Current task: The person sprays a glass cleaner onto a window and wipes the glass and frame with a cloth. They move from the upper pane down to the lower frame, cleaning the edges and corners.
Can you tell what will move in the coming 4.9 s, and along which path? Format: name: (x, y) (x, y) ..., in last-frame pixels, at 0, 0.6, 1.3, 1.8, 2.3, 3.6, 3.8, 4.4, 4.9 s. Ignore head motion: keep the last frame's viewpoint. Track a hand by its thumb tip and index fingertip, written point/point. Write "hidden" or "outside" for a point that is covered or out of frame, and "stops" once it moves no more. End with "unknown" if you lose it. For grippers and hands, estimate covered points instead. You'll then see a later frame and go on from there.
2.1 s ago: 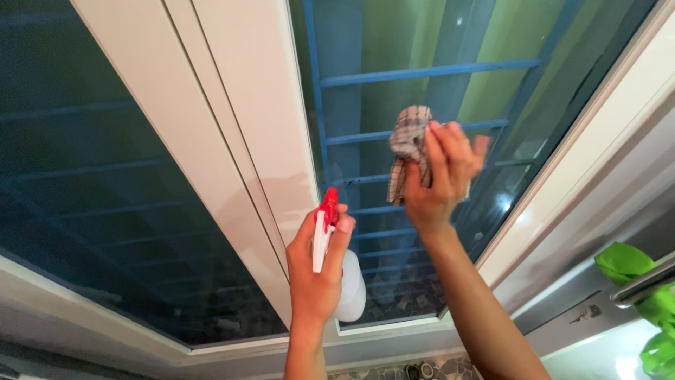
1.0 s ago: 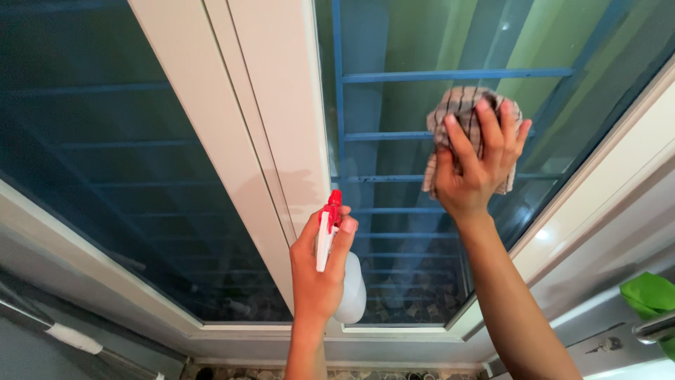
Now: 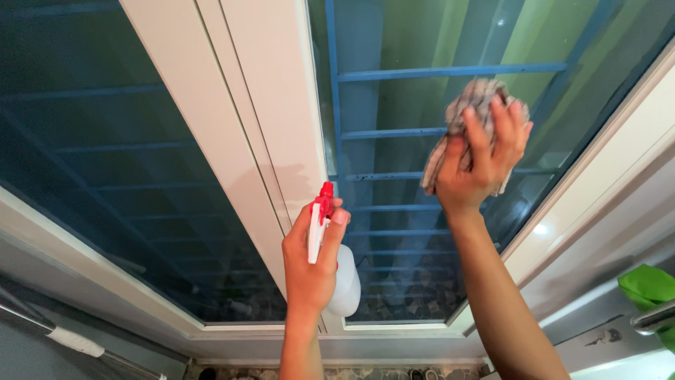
white spray bottle with red nozzle: (342, 264) (343, 259) (353, 265) (357, 268) (325, 269) (368, 223) (362, 227) (386, 232) (359, 237)
checkered cleaning cloth: (472, 127) (468, 135) (451, 177) (434, 202) (557, 91) (430, 75) (495, 128) (505, 153) (454, 173)
left hand: (340, 214)/(339, 207) (349, 202)/(349, 192) (359, 226)/(342, 171) (344, 230)/(332, 188) (331, 227)/(306, 208) (373, 163)/(351, 132) (366, 161)/(344, 131) (402, 172)/(380, 145) (381, 173)/(371, 145)
right hand: (454, 139)/(457, 118) (451, 142)/(460, 120) (429, 184)/(432, 168) (414, 206)/(417, 194) (538, 101)/(576, 66) (396, 117)/(394, 87) (448, 146)/(452, 116) (466, 174)/(474, 148) (432, 194)/(418, 177)

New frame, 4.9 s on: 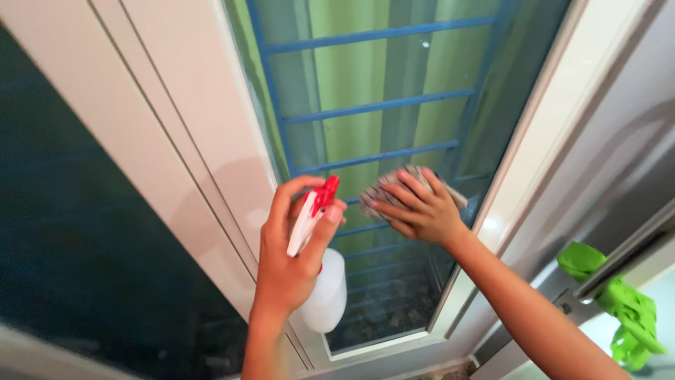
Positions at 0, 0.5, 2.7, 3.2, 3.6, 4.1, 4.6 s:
white spray bottle with red nozzle: (325, 272) (323, 274) (505, 182) (529, 145) (509, 171) (474, 252) (474, 290)
checkered cleaning cloth: (403, 192) (566, 39) (579, 16) (547, 90) (529, 131) (511, 170) (493, 259)
left hand: (335, 209)/(322, 184) (331, 217)/(325, 191) (535, 105)/(512, 72) (558, 64)/(516, 17) (528, 98)/(490, 56) (470, 200)/(452, 170) (452, 233)/(435, 211)
right hand: (387, 213)/(372, 201) (555, 25)/outside (543, 30)/outside unknown

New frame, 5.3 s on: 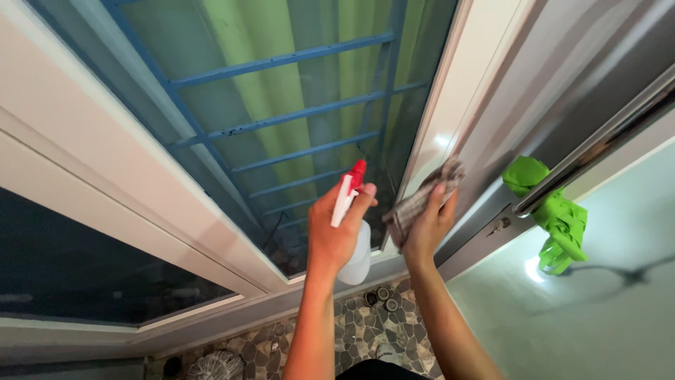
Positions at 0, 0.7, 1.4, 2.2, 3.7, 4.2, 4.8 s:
white spray bottle with red nozzle: (358, 239) (272, 243) (226, 269) (235, 274) (275, 264) (336, 239) (357, 237)
checkered cleaning cloth: (421, 201) (380, 158) (282, 119) (311, 179) (361, 189) (422, 93) (427, 158)
left hand: (371, 188)/(369, 190) (266, 205)/(257, 186) (215, 224)/(209, 215) (230, 225)/(221, 213) (272, 222)/(268, 210) (344, 196)/(338, 185) (370, 192)/(364, 181)
right hand: (444, 185)/(442, 171) (366, 156)/(397, 140) (261, 146)/(272, 114) (291, 191)/(297, 172) (361, 196)/(355, 177) (441, 75)/(477, 52) (407, 163)/(445, 151)

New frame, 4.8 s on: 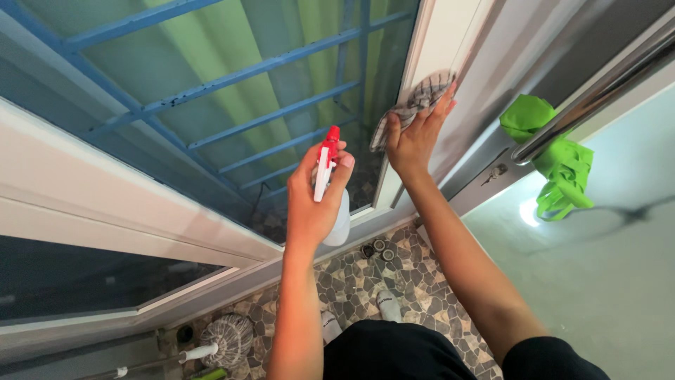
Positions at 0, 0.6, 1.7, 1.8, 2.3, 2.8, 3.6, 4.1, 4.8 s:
white spray bottle with red nozzle: (340, 211) (353, 219) (413, 118) (417, 102) (452, 9) outside hidden hidden hidden
checkered cleaning cloth: (413, 107) (401, 163) outside outside outside hidden hidden hidden hidden
left hand: (349, 159)/(342, 144) (366, 169)/(358, 154) (484, 4)/outside outside outside unknown
right hand: (391, 114)/(434, 96) (395, 168)/(410, 155) outside outside outside unknown

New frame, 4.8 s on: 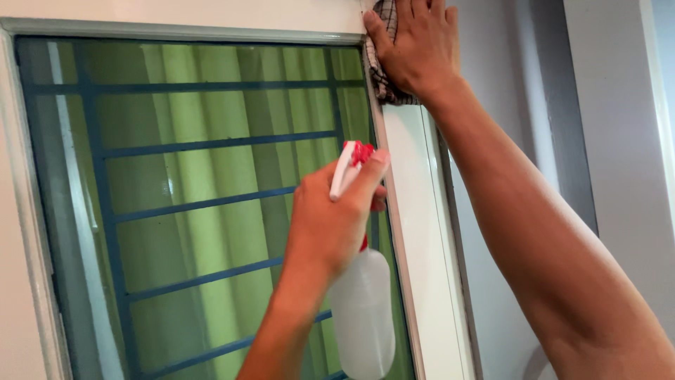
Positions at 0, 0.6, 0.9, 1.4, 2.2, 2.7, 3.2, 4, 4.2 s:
white spray bottle with red nozzle: (361, 272) outside outside outside outside outside outside outside outside
checkered cleaning cloth: (383, 53) (400, 144) (420, 236) (464, 369) outside outside outside outside outside
left hand: (383, 154)/(382, 186) (398, 272)/(401, 305) (402, 378)/outside outside outside outside outside outside outside
right hand: (371, 19)/outside (389, 115)/(410, 98) (410, 210)/(429, 194) outside/(469, 364) outside outside outside outside outside

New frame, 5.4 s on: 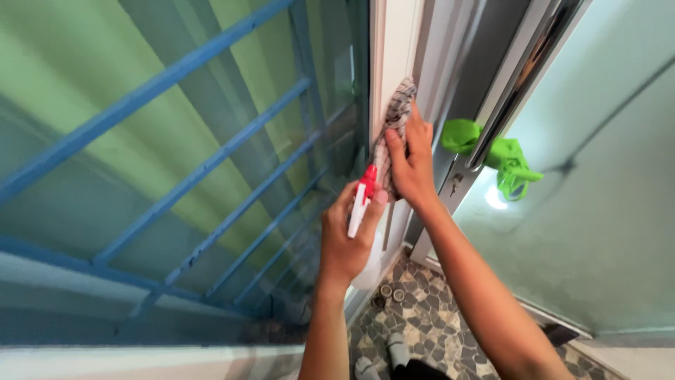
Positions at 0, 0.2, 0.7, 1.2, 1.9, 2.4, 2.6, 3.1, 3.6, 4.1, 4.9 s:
white spray bottle with red nozzle: (370, 250) (373, 242) (372, 229) (369, 229) (374, 230) (364, 235) (363, 241) (374, 244) (392, 245) (391, 265) (382, 279)
checkered cleaning cloth: (395, 127) (390, 141) (393, 149) (391, 150) (392, 159) (390, 160) (384, 165) (388, 180) (393, 182) (382, 178) (383, 209)
left hand: (382, 191)/(378, 187) (386, 184)/(383, 182) (382, 184)/(380, 175) (380, 189)/(378, 182) (389, 193)/(390, 186) (376, 198)/(376, 191) (376, 204)/(375, 197) (379, 205)/(377, 197) (395, 195)/(388, 198) (395, 214)/(385, 213) (379, 230)/(371, 228)
right hand: (390, 137)/(397, 113) (383, 148)/(386, 130) (387, 158)/(393, 139) (385, 166)/(391, 154) (382, 171)/(394, 153) (382, 172)/(391, 157) (375, 178)/(384, 165) (383, 187)/(388, 174) (392, 184)/(391, 168) (380, 197)/(382, 184) (384, 196)/(384, 182)

